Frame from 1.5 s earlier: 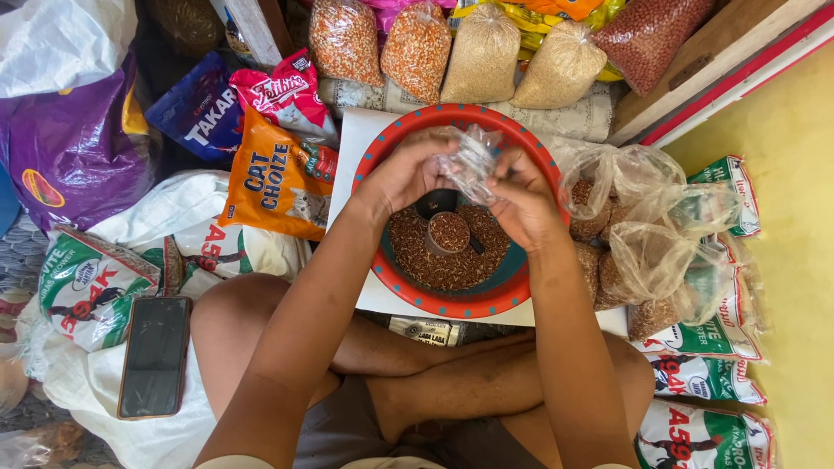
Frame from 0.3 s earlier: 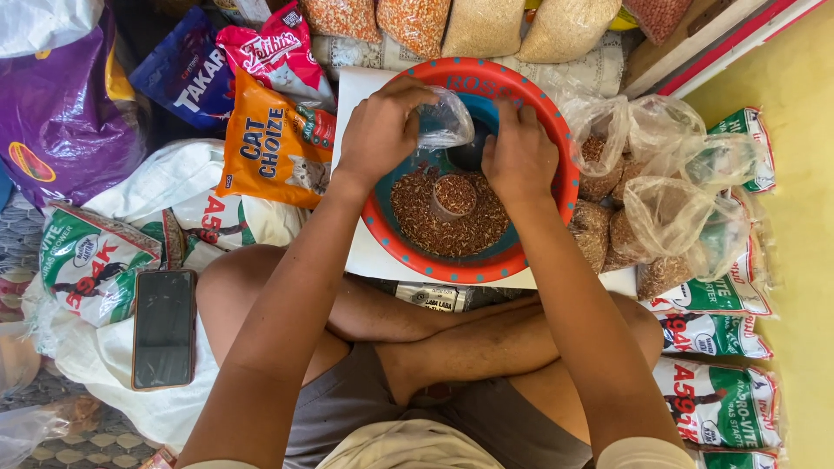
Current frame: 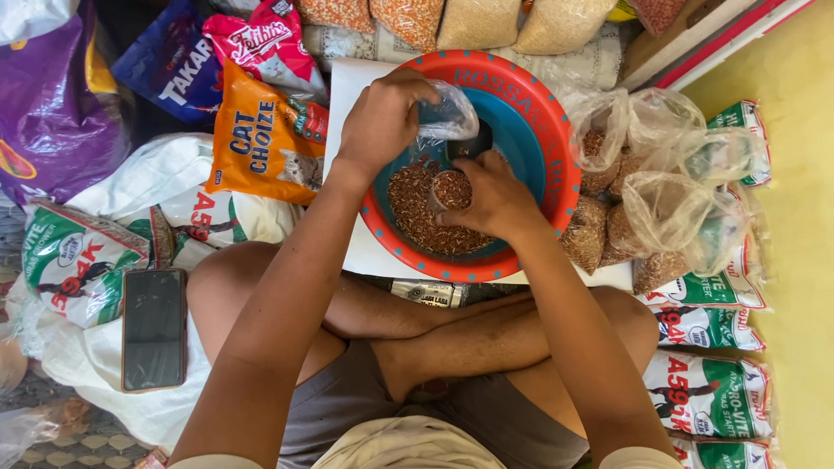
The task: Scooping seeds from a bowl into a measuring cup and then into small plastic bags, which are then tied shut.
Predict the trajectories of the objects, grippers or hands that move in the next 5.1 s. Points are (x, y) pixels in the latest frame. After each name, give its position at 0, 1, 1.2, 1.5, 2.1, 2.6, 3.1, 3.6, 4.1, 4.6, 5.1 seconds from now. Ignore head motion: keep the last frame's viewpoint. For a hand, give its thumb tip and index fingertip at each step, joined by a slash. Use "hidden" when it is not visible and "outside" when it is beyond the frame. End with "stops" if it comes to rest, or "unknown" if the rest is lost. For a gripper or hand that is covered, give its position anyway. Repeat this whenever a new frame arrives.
small clear plastic bag: (446, 117) (458, 163) (455, 165) (455, 168) (456, 173) (458, 171) (454, 170) (461, 166) (457, 151) (443, 125) (431, 124)
clear plastic measuring cup: (451, 191) (505, 173) (494, 175) (492, 172) (492, 172) (489, 165) (481, 155) (506, 142) (540, 121) (518, 144) (469, 120)
left hand: (407, 113)/(433, 100) (437, 163)/(449, 173) (440, 162)/(456, 161) (445, 174)/(463, 148) (443, 176)/(466, 143) (444, 174)/(469, 144) (444, 173)/(468, 142) (436, 170)/(457, 144) (425, 138)/(449, 113) (404, 111)/(436, 85) (494, 152)/(481, 51)
right hand: (443, 224)/(458, 165) (482, 208)/(505, 139) (480, 207)/(507, 147) (474, 198)/(499, 143) (476, 198)/(496, 142) (479, 189)/(494, 122) (473, 190)/(485, 119) (509, 139)/(522, 130) (538, 122)/(561, 103) (504, 163)/(531, 128) (507, 132)/(499, 125)

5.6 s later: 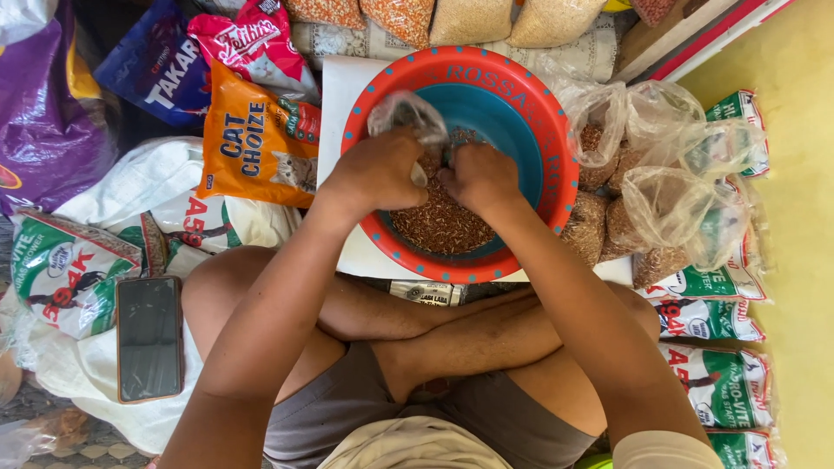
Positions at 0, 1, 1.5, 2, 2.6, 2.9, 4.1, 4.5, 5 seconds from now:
small clear plastic bag: (409, 122) (437, 122) (452, 122) (438, 125) (433, 135) (442, 141) (461, 37) (447, 74) (440, 106)
clear plastic measuring cup: (418, 176) (464, 113) (442, 104) (405, 79) (411, 85) (412, 108) (465, 82) (453, 118) (411, 140)
black plastic scoop: (447, 159) (415, 212) (414, 170) (431, 218) (443, 208) (489, 179) (457, 160) (507, 121) (477, 190)
left hand: (421, 193)/(413, 172) (463, 141)/(484, 87) (448, 124)/(465, 84) (431, 84)/(413, 52) (437, 94)/(418, 60) (439, 125)/(430, 103) (496, 108)/(497, 65) (464, 139)/(471, 115) (440, 171)/(426, 97)
right hand: (447, 174)/(460, 173) (467, 237)/(437, 193) (459, 212)/(440, 159) (475, 233)/(452, 207) (491, 242)/(461, 207) (531, 214)/(520, 172) (493, 200)/(477, 155) (527, 161)/(531, 125) (499, 227)/(511, 228)

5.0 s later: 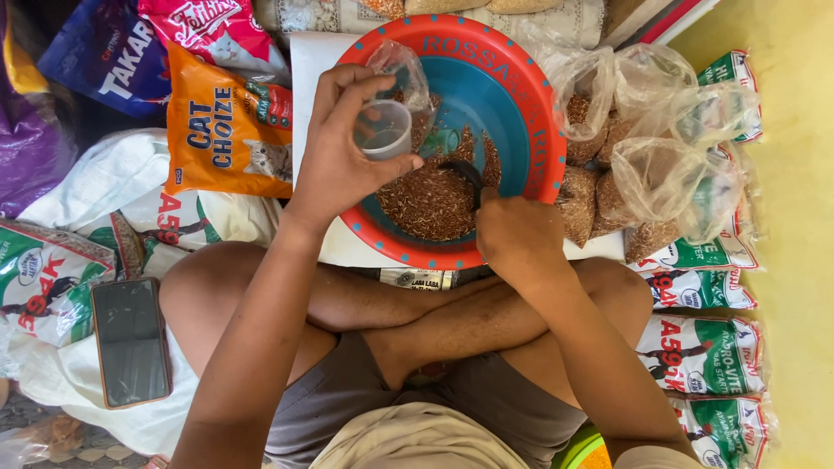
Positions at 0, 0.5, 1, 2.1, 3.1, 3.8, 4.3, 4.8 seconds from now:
clear plastic measuring cup: (383, 130) (384, 120) (397, 145) (436, 176) stops
black plastic scoop: (460, 179) (417, 204) (468, 175) (460, 145) (457, 151) stops
left hand: (417, 162)/(396, 82) (412, 151)/(386, 61) (405, 173)/(397, 70) (454, 202)/(425, 90) (448, 194)/(423, 95) (448, 192)/(422, 91) stops
right hand: (486, 216)/(499, 216) (463, 201)/(454, 198) (523, 177)/(514, 178) (498, 179)/(492, 159) (498, 178)/(493, 157) stops

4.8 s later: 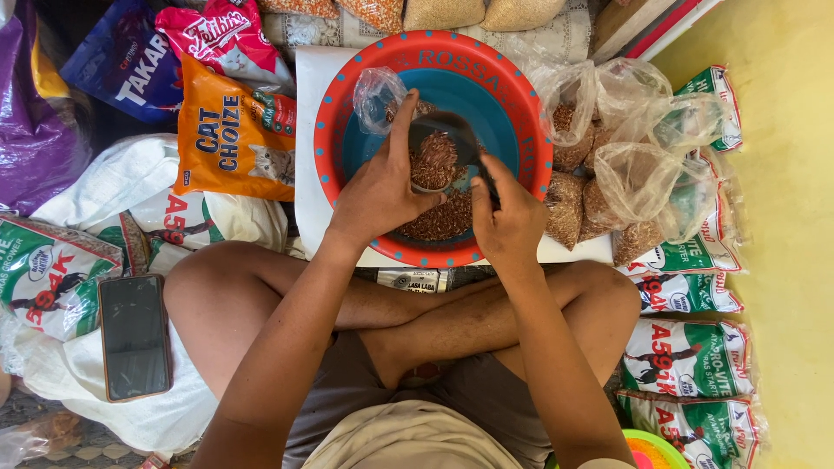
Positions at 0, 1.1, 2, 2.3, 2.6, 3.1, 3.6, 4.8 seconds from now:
small clear plastic bag: (380, 100) (380, 100) (380, 100) (380, 100) (380, 100) (406, 90) (406, 97) (418, 121)
clear plastic measuring cup: (430, 177) (404, 151) (404, 132) (416, 119) (456, 159) (495, 165) (493, 99) (434, 87)
black plastic scoop: (440, 147) (444, 154) (466, 162) (439, 159) stops
left hand: (439, 193)/(411, 92) (419, 175)/(373, 82) (427, 163)/(358, 55) (443, 162)/(365, 53) (384, 143)/(387, 109) (395, 57)/(416, 68) (379, 77)/(403, 58) (401, 107)/(424, 78)
right hand: (482, 176)/(481, 152) (478, 183)/(475, 162) (507, 189)/(507, 173) (487, 143)/(474, 118) (483, 157)/(458, 144) (527, 156)/(495, 144) (521, 104)/(512, 90) (448, 80)/(456, 69)

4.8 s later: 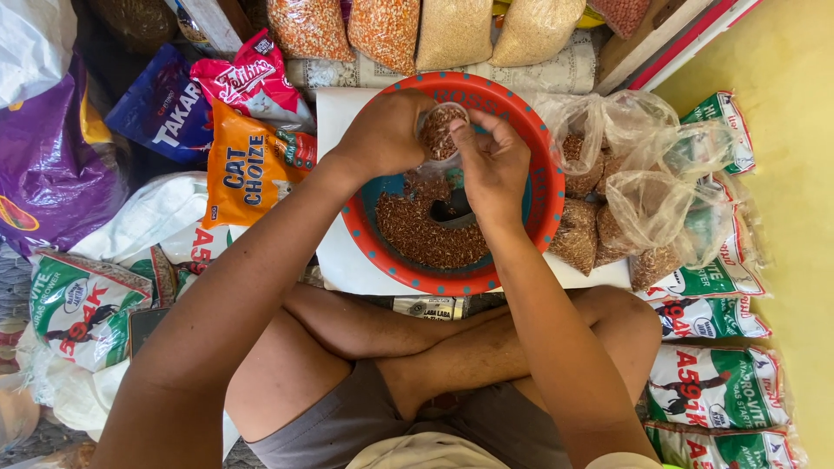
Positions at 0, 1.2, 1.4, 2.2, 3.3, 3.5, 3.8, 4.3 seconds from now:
small clear plastic bag: (430, 163) (425, 135) stops
clear plastic measuring cup: (444, 133) (498, 84) (476, 138) (374, 118) (383, 115) stops
black plastic scoop: (451, 208) (451, 208) (451, 208) (465, 224) (430, 249) (414, 214) (390, 192) (402, 227)
left hand: (414, 151)/(435, 124) (421, 110)/(413, 59) (447, 134)/(425, 88) (378, 122)/(358, 86) (387, 116)/(371, 96) (389, 121)/(374, 98) (377, 118)/(369, 95) (384, 117)/(371, 97)
right hand: (458, 127)/(465, 115) (525, 99)/(552, 63) (511, 143)/(521, 138) (471, 189)/(475, 191) (472, 253)/(432, 226) (450, 232)/(421, 194) (424, 225)/(390, 180) (447, 240)/(405, 222)

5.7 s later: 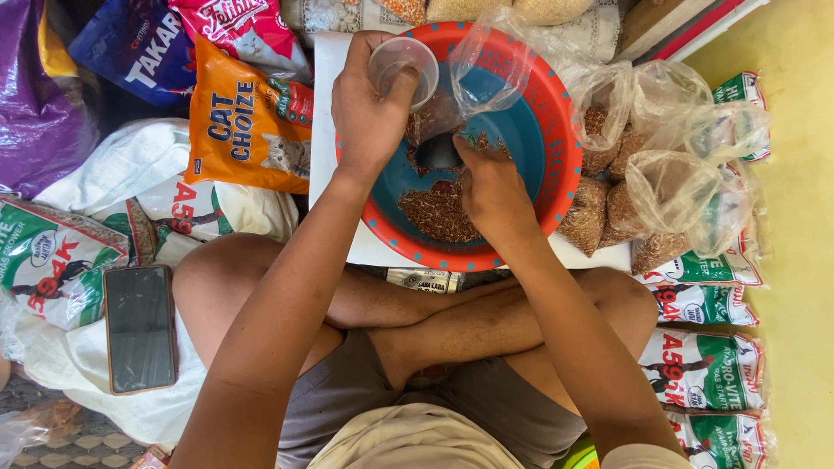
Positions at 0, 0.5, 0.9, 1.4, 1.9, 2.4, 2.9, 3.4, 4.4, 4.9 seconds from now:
clear plastic measuring cup: (403, 73) (404, 74) (406, 74) (405, 75) (407, 76) (406, 78) (399, 99) (448, 176) (482, 178) (477, 170)
black plastic scoop: (439, 152) (465, 145) (460, 182) (497, 154) (492, 167) (446, 213) (447, 206) (510, 154) (493, 159) (546, 138)
left hand: (405, 73)/(395, 46) (406, 76)/(396, 50) (409, 75)/(399, 50) (409, 76)/(399, 50) (411, 78)/(399, 52) (408, 80)/(396, 51) (407, 98)/(409, 62) (483, 196)/(463, 161) (504, 202)/(477, 117) (494, 210)/(476, 113)
right hand: (474, 178)/(460, 139) (500, 175)/(493, 132) (504, 203)/(481, 173) (525, 183)/(528, 162) (526, 183)/(530, 186) (482, 214)/(477, 202) (478, 201)/(493, 215) (549, 179)/(551, 191) (533, 189)/(526, 137) (581, 178)/(574, 119)

